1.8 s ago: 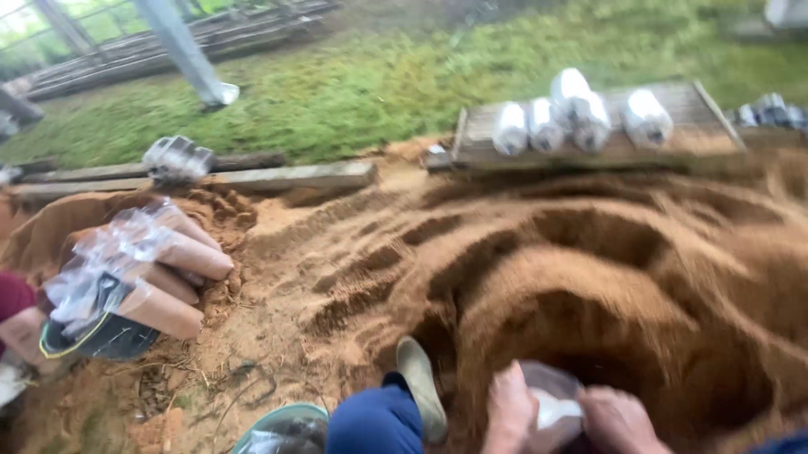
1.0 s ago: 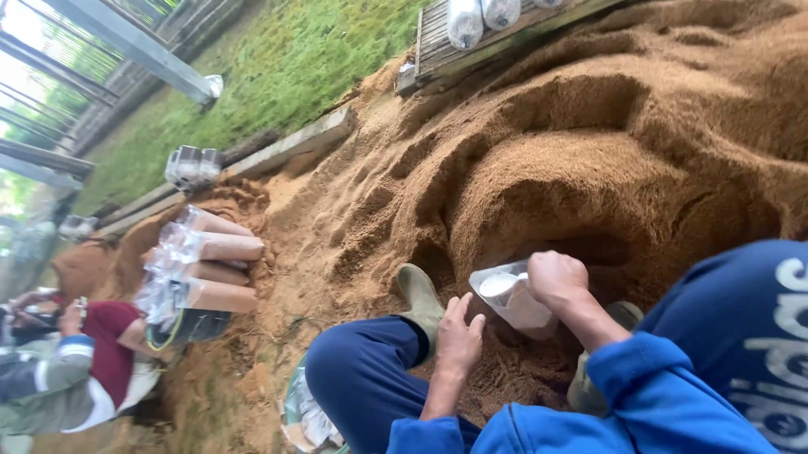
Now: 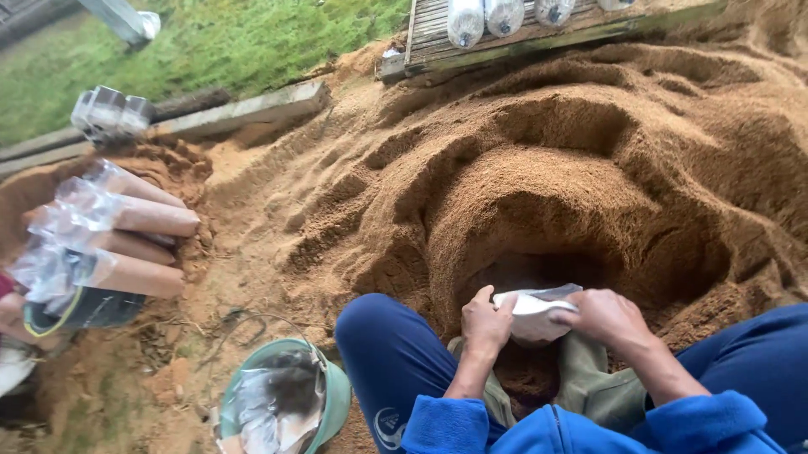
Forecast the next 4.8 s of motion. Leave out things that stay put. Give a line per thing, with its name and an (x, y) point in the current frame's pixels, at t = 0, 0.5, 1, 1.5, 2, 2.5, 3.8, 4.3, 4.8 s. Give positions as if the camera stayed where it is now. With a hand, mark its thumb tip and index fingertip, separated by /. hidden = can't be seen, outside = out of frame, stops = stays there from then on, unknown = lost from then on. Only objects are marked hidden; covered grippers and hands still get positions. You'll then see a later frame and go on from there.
clear plastic bag of sawdust: (537, 318) (521, 321) (520, 329) (524, 337) (524, 335) (517, 330) (517, 316) (520, 322) (520, 325)
white plastic scoop: (530, 304) (516, 312) (512, 318) (518, 321) (570, 261) (565, 306) (548, 264) (536, 289) (531, 303)
left hand: (512, 298)/(490, 291) (488, 303)/(482, 291) (482, 309)/(482, 304) (492, 310)/(480, 311) (495, 340)/(478, 335) (494, 335)/(468, 310) (489, 323)/(466, 276) (490, 324)/(467, 278) (493, 329)/(478, 289)
right hand: (561, 314)/(568, 319) (550, 326)/(558, 337) (547, 338)/(554, 353) (547, 331)/(564, 356) (609, 290)/(603, 307) (592, 308)/(595, 321) (583, 280)/(572, 279) (576, 306)/(568, 302) (578, 310)/(565, 302)

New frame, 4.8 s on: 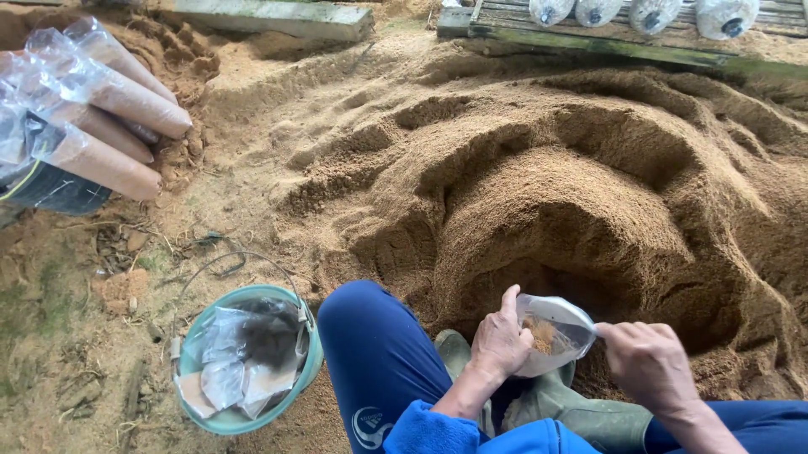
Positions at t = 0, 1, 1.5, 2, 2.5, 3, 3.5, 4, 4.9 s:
clear plastic bag of sawdust: (549, 335) (525, 331) (529, 322) (533, 339) (543, 341) (538, 348) (547, 353) (546, 355) (540, 350)
white plastic scoop: (562, 315) (447, 306) (517, 290) (470, 322) (547, 286) (512, 251) (564, 251) (580, 252) (569, 295)
left hand: (519, 332)/(510, 286) (535, 364)/(533, 358) (535, 362)/(537, 353) (535, 371)/(542, 364) (532, 369)/(543, 353) (523, 365)/(539, 349) (522, 349)/(528, 335) (505, 337)/(497, 337) (519, 334)/(491, 335)
right hand: (613, 336)/(601, 324) (468, 308)/(470, 315) (535, 301)/(536, 313) (497, 323)/(498, 334) (560, 306)/(556, 311) (534, 267)/(526, 273) (589, 276)/(579, 283) (599, 271)/(589, 282) (577, 302)/(567, 308)

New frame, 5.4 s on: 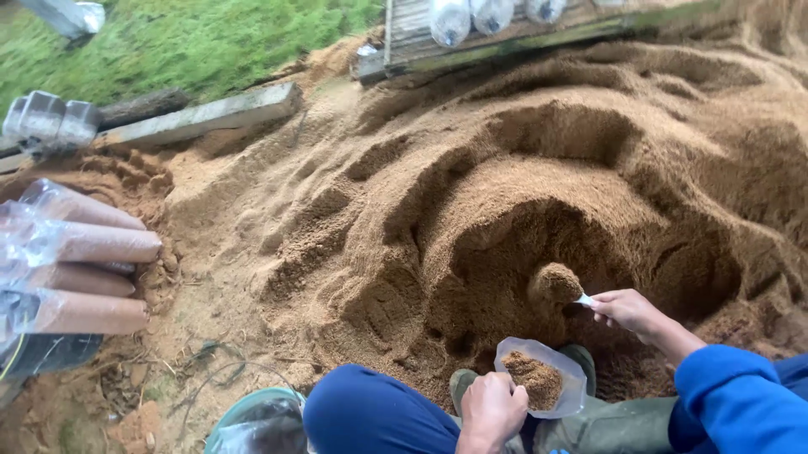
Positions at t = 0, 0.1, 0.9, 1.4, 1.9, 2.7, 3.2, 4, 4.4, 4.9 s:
clear plastic bag of sawdust: (540, 378) (541, 383) (552, 372) (544, 370) (549, 360) (535, 356) (528, 359) (525, 369) (520, 371) (527, 376)
white plastic scoop: (566, 289) (569, 288) (577, 316) (580, 295) (607, 297) (564, 281) (567, 288) (523, 352) (523, 359) (526, 353)
left hand: (515, 391)/(510, 408) (514, 393)/(514, 414) (522, 366)/(531, 384) (517, 366)/(524, 384) (521, 367)/(527, 385) (509, 363)/(513, 377) (504, 368)/(508, 379) (504, 383)/(508, 384) (503, 385)/(501, 384) (507, 385)/(499, 385)
right hand: (596, 307)/(585, 307) (604, 308)/(592, 307) (624, 342)/(609, 336) (635, 320)/(626, 319) (629, 311)/(632, 319) (600, 300)/(593, 295) (619, 318)/(607, 310) (551, 349)/(568, 371) (539, 368)/(547, 366) (525, 396)/(532, 404)

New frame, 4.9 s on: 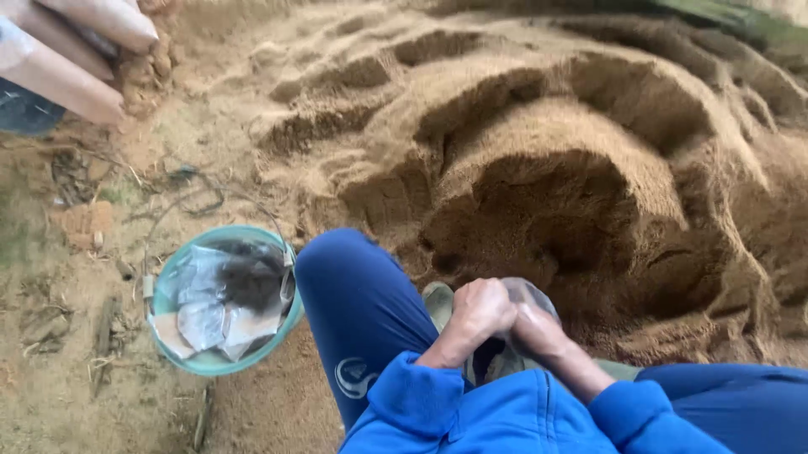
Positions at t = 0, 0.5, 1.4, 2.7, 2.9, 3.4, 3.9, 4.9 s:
clear plastic bag of sawdust: (528, 303) (531, 295) (541, 303) (541, 289) (543, 288) (545, 298) (545, 297) (548, 292)
white plastic scoop: (520, 289) (527, 284) (534, 301) (590, 265) (559, 260) (577, 243) (592, 254) (596, 282)
left hand: (508, 303)/(494, 304) (503, 304)/(492, 306) (499, 304)/(490, 310) (517, 276)/(526, 264) (515, 272)/(529, 255) (512, 273)/(524, 261) (509, 279)/(528, 259) (511, 267)/(515, 255)
right hand: (508, 322)/(510, 332) (541, 303)/(541, 316) (571, 318)/(560, 317) (600, 275)/(592, 280) (566, 270)/(557, 267) (605, 268)/(593, 262) (634, 287)/(619, 279) (627, 291)/(619, 300)

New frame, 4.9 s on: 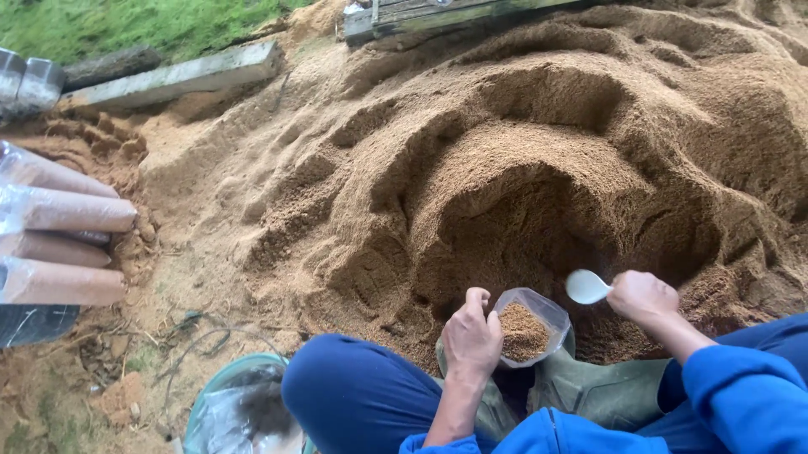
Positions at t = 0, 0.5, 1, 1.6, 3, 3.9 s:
white plastic scoop: (587, 288) (553, 282) (549, 254) (555, 282) (561, 271) (551, 251)
left hand: (486, 315)/(486, 302) (491, 311)/(492, 316) (492, 320)/(491, 326) (486, 310)/(488, 320) stops
right hand: (619, 288)/(618, 298) (566, 286)/(561, 284) (588, 272)/(579, 266) (612, 304)/(598, 297) (579, 280)/(573, 274) (603, 272)/(589, 260)

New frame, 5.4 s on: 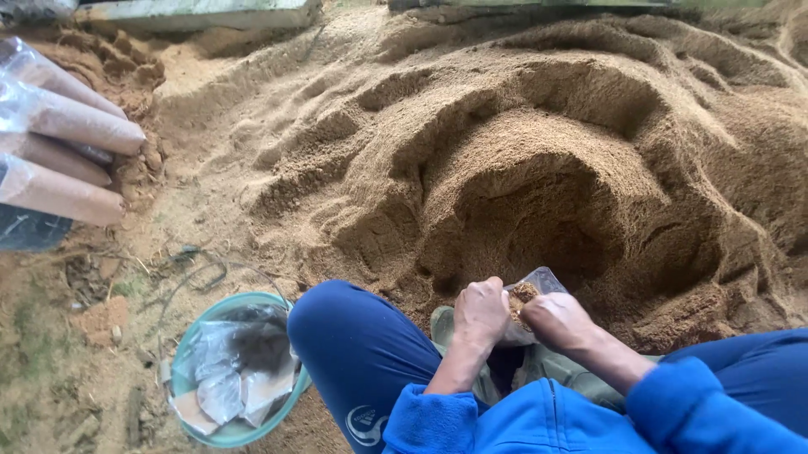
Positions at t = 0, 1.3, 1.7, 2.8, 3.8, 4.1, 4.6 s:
white plastic scoop: (523, 299) (524, 296) (522, 304) (519, 317) (532, 315) stops
right hand: (535, 316)/(534, 319) (553, 311)/(557, 319) (549, 321)/(545, 320) (533, 333)/(535, 336) (565, 314)/(565, 330) (564, 311)/(571, 330) (569, 318)/(575, 338)

